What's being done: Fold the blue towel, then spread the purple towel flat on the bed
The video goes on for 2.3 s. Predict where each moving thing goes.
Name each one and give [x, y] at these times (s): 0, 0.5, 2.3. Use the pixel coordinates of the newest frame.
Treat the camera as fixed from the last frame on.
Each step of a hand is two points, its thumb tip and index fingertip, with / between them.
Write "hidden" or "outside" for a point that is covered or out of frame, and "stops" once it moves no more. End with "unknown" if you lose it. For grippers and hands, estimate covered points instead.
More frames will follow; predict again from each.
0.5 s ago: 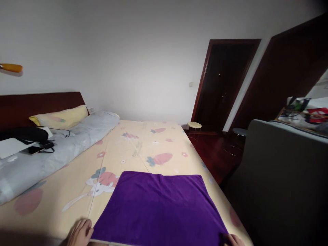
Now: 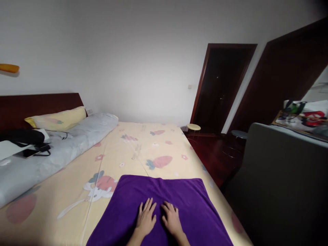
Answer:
purple towel: [160, 210] [161, 206] [162, 196]
left hand: [151, 217]/[154, 203] [113, 216]/[118, 203] [142, 185]/[141, 177]
right hand: [167, 217]/[162, 206] [195, 214]/[194, 206] [180, 184]/[180, 179]

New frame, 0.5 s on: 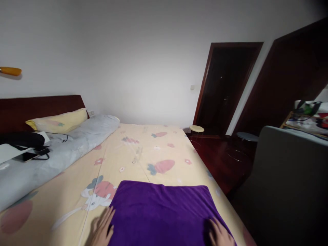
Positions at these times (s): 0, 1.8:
purple towel: [163, 215] [164, 203]
left hand: [112, 226]/[117, 211] [142, 191]/[142, 182]
right hand: [201, 226]/[199, 216] [183, 191]/[183, 185]

